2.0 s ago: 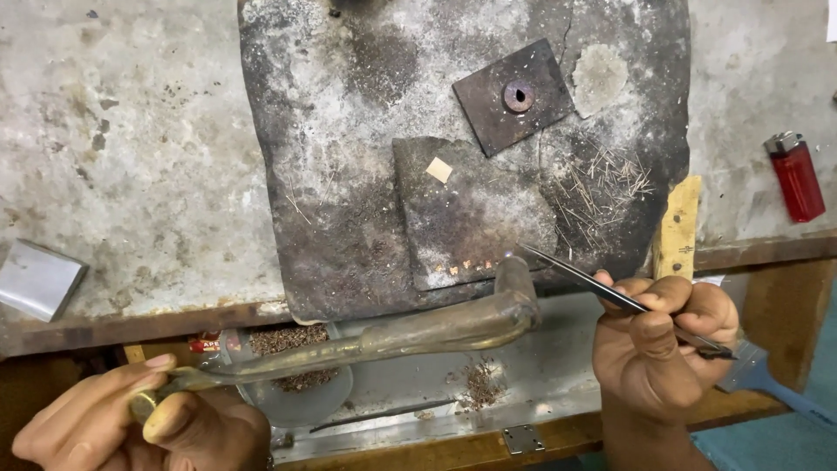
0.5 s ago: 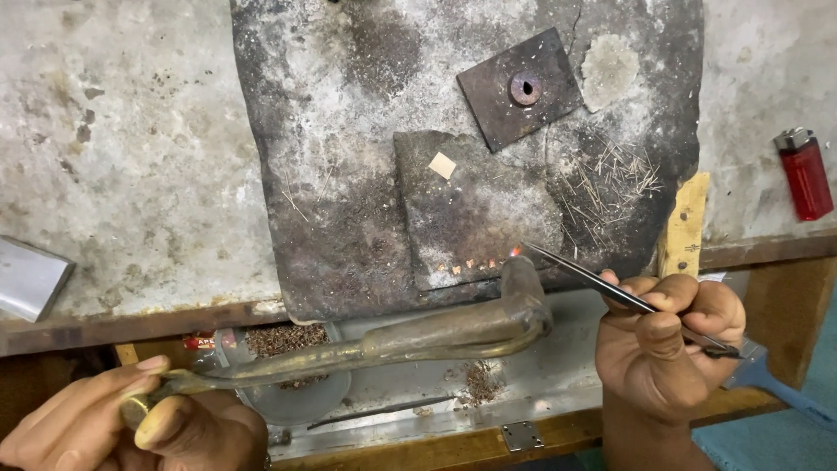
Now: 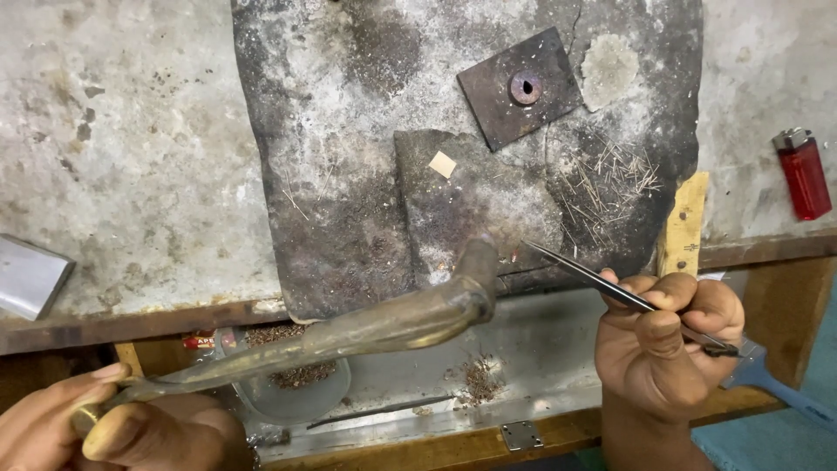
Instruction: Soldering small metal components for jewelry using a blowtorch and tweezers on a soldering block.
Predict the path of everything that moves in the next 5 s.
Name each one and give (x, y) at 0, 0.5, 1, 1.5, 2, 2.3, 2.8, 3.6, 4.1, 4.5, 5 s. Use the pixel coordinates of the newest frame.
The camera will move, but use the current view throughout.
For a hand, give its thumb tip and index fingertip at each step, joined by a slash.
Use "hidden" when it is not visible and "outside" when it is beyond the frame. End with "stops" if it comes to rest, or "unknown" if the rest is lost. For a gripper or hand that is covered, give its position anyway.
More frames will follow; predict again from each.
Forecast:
brass blowtorch: (327, 340) (256, 323) (157, 291) outside outside outside (223, 332) (363, 329) (360, 336) (360, 344) (363, 342)
steel tweezers: (630, 297) (634, 385) (662, 422) (523, 166) (423, 64) (531, 143) (654, 260) (652, 281) (644, 285) stops
left hand: (101, 421)/(91, 386) (33, 449)/(49, 401) outside outside outside outside outside (140, 398)/(144, 382) (141, 391)/(132, 373) (144, 377)/(131, 366) (154, 375)/(145, 362)
right hand: (660, 320)/(691, 320) (630, 389)/(669, 397) (658, 436)/(718, 444) (462, 149)/(548, 150) (378, 46)/(429, 60) (510, 137)/(568, 136) (681, 266)/(720, 262) (676, 287)/(708, 282) (674, 295)/(703, 289) stops

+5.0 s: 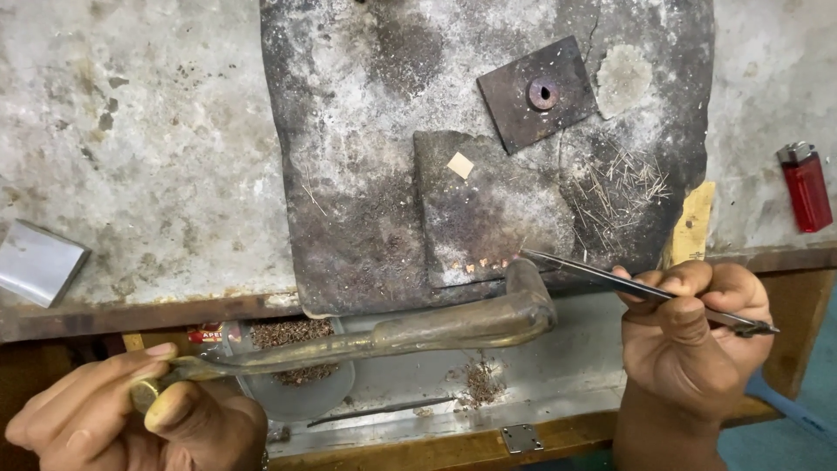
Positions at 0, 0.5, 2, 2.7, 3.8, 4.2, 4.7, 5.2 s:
brass blowtorch: (375, 340) (375, 341) (323, 339) (319, 340) (343, 352) (379, 353) (401, 334) (389, 331)
steel tweezers: (650, 292) (650, 292) (651, 292) (649, 303) (658, 305) (645, 306) (644, 312) (645, 315)
left hand: (173, 366)/(160, 354) (170, 372)/(158, 354) (104, 406)/(87, 377) (99, 403)/(85, 380) (131, 404)/(118, 377) (164, 388)/(144, 365) (187, 382)/(177, 358) (182, 379)/(161, 349)
right hand: (683, 306)/(710, 298) (680, 307)/(712, 298) (682, 308)/(712, 299) (678, 316)/(705, 309) (681, 320)/(716, 311) (656, 331)/(700, 336) (654, 337)/(697, 341) (646, 343)/(690, 344)

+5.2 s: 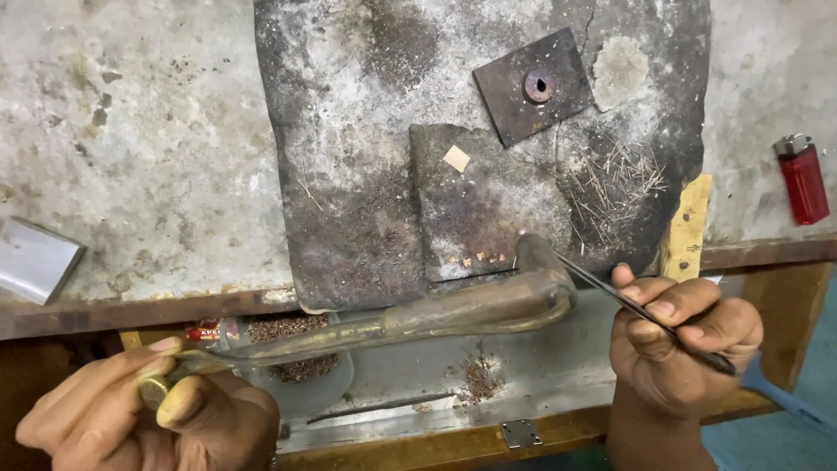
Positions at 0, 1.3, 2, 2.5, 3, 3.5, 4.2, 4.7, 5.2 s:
brass blowtorch: (386, 327) (337, 328) (400, 311) (390, 287) (380, 289) (360, 293) (330, 305) (327, 308) (305, 315)
steel tweezers: (641, 310) (625, 309) (624, 293) (633, 298) (639, 295) (640, 300) (613, 308) (622, 312) outside
left hand: (178, 376)/(157, 346) (120, 397)/(106, 371) (194, 366)/(180, 354) (207, 357)/(190, 351) (188, 363)/(169, 351) (163, 369)/(140, 356) (142, 375)/(115, 364) (130, 383)/(99, 360) (101, 418)/(86, 380)
right hand: (642, 337)/(686, 338) (633, 343)/(680, 350) (631, 322)/(676, 328) (642, 322)/(687, 331) (651, 321)/(693, 324) (655, 325)/(697, 334) (621, 341)/(671, 339) (625, 342)/(683, 347) outside

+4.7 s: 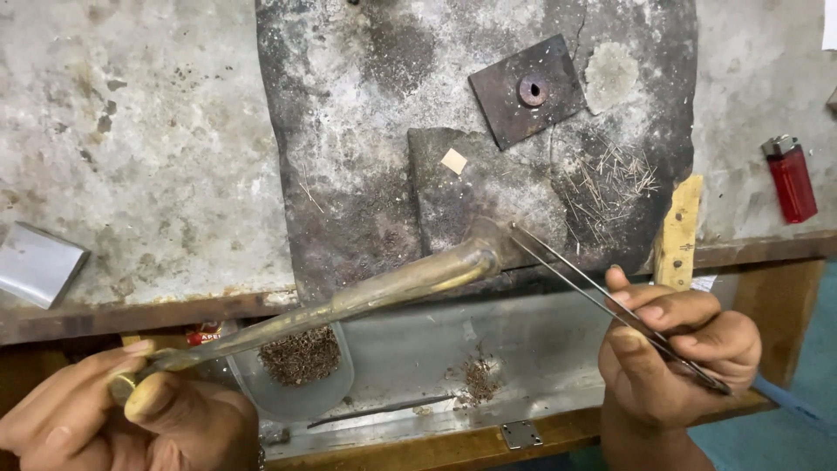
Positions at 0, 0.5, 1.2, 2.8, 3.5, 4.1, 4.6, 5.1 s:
brass blowtorch: (330, 309) (308, 316) (346, 325) (327, 312) (322, 319) (321, 318) (315, 312) (306, 318)
steel tweezers: (620, 311) outside (717, 343) (750, 266) (722, 258) (703, 254) (700, 280) (650, 363)
left hand: (138, 383)/(106, 361) (111, 416)/(94, 380) (159, 416)/(156, 396) (138, 380)/(122, 368) (124, 399)/(101, 380) (121, 399)/(96, 376) (124, 389)/(100, 363) (108, 398)/(83, 380)
right hand: (623, 341)/(680, 345) outside (712, 325)/(720, 266) (756, 299)/(826, 287) (736, 255)/(762, 256) (684, 234)/(732, 260) (663, 283)/(734, 279) (591, 353)/(643, 362)

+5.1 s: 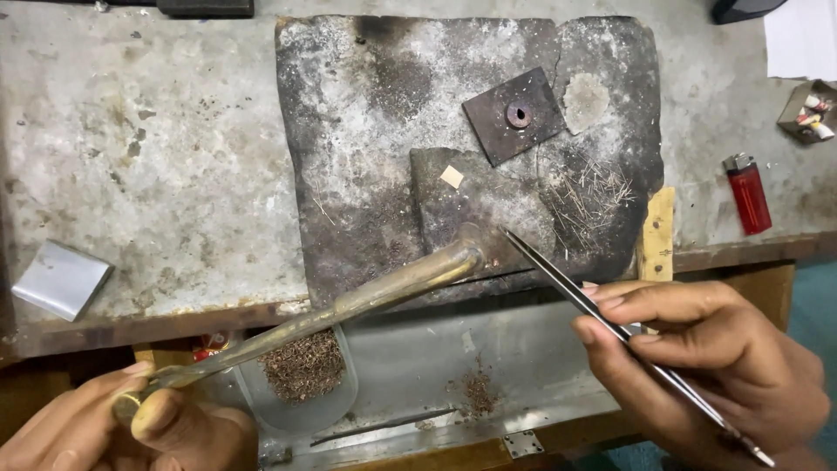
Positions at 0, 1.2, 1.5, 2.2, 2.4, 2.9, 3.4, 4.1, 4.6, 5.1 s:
brass blowtorch: (320, 318) (346, 313) (341, 311) (378, 325) (373, 323) (384, 321) (386, 320) (387, 319) (364, 316) (346, 318)
steel tweezers: (634, 343) (623, 340) (626, 336) (613, 315) (617, 308) (617, 301) (619, 301) (619, 298) (619, 298) (627, 311)
left hand: (147, 387)/(116, 376) (175, 382)/(148, 380) (181, 380)/(141, 375) (205, 369)/(178, 365) (204, 381)/(168, 370) (219, 371)/(181, 362) (218, 366)/(185, 358) (223, 369)/(185, 355) (192, 374)/(163, 360) (170, 389)/(149, 366)
right hand: (583, 339)/(628, 341) (613, 350)/(654, 372) (618, 354)/(659, 367) (625, 326)/(658, 342) (622, 314)/(655, 321) (623, 311)/(658, 311) (623, 310)/(656, 309) (625, 311)/(658, 305) (626, 312)/(657, 306) (631, 331)/(666, 328)

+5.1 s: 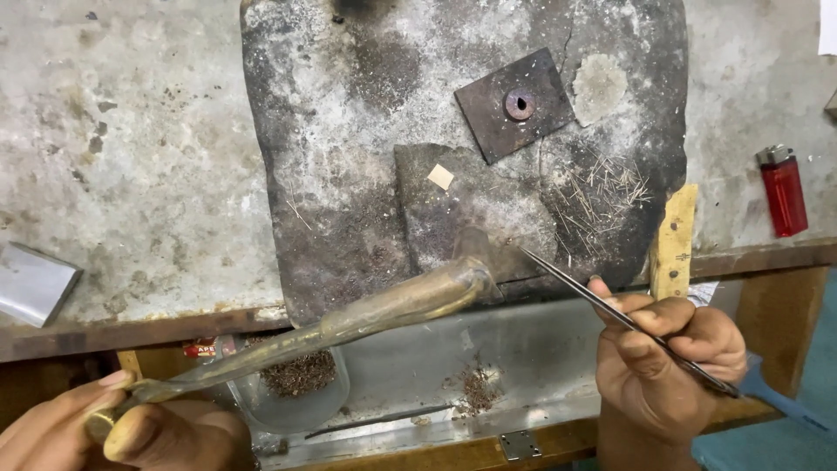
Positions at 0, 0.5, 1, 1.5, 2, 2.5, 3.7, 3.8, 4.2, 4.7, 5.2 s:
brass blowtorch: (320, 332) (305, 334) (271, 336) (213, 340) (39, 324) (28, 326) (277, 316) (272, 324) (263, 317) (269, 317) (272, 320)
steel tweezers: (633, 324) (620, 322) (591, 427) (675, 455) (437, 355) (388, 341) (727, 274) (722, 263) (708, 244) (703, 260) (694, 272)
left hand: (111, 424)/(103, 388) (98, 425)/(91, 386) (69, 451)/(51, 423) outside outside outside (57, 436)/(51, 426) (48, 459)/(47, 439) (45, 448)/(39, 421) (57, 442)/(45, 416) (51, 443)/(46, 430)
right hand: (636, 346)/(676, 347) (626, 349)/(667, 348) (566, 437)/(609, 448) outside (374, 333)/(436, 359) (331, 317)/(382, 346) (707, 244)/(732, 274) (691, 237)/(733, 266) (680, 214)/(724, 251) (668, 233)/(721, 270) (651, 277)/(712, 272)

